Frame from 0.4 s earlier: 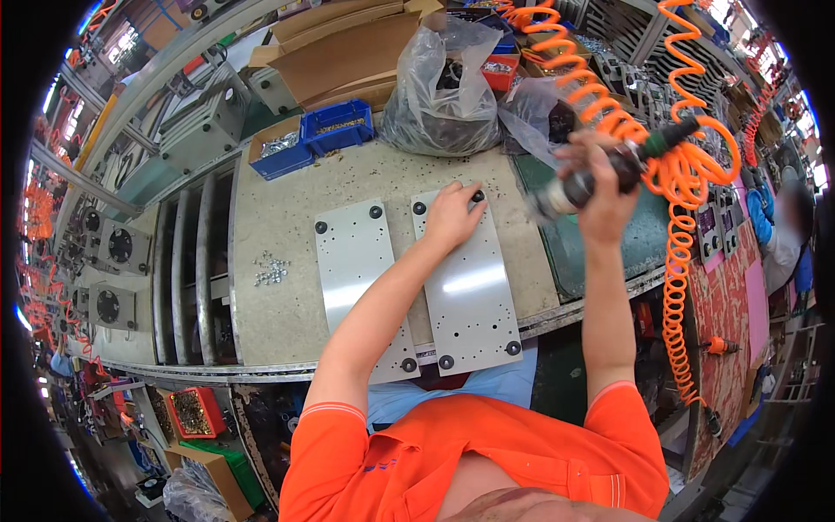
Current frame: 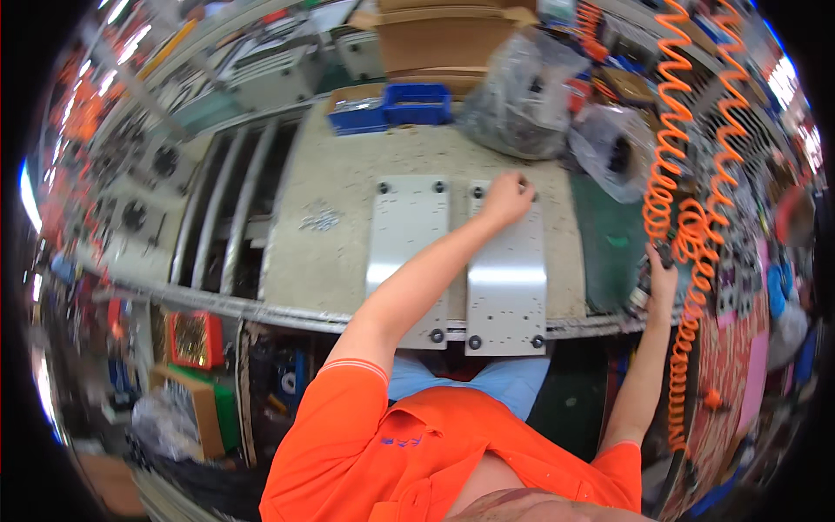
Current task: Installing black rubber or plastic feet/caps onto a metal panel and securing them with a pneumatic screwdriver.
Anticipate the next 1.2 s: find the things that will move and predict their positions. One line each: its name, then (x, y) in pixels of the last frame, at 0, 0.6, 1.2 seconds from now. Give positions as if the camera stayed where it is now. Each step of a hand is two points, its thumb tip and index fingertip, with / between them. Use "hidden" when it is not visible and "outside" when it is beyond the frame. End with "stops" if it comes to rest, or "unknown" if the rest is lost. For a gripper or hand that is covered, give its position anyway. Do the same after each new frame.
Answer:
black pneumatic screwdriver: (651, 274) (661, 250) hidden
left hand: (527, 189)/(520, 186) (191, 391)/(183, 376) (182, 461)/(175, 460)
right hand: (649, 245)/(650, 249) (647, 235)/(659, 231) (626, 264)/(630, 258)

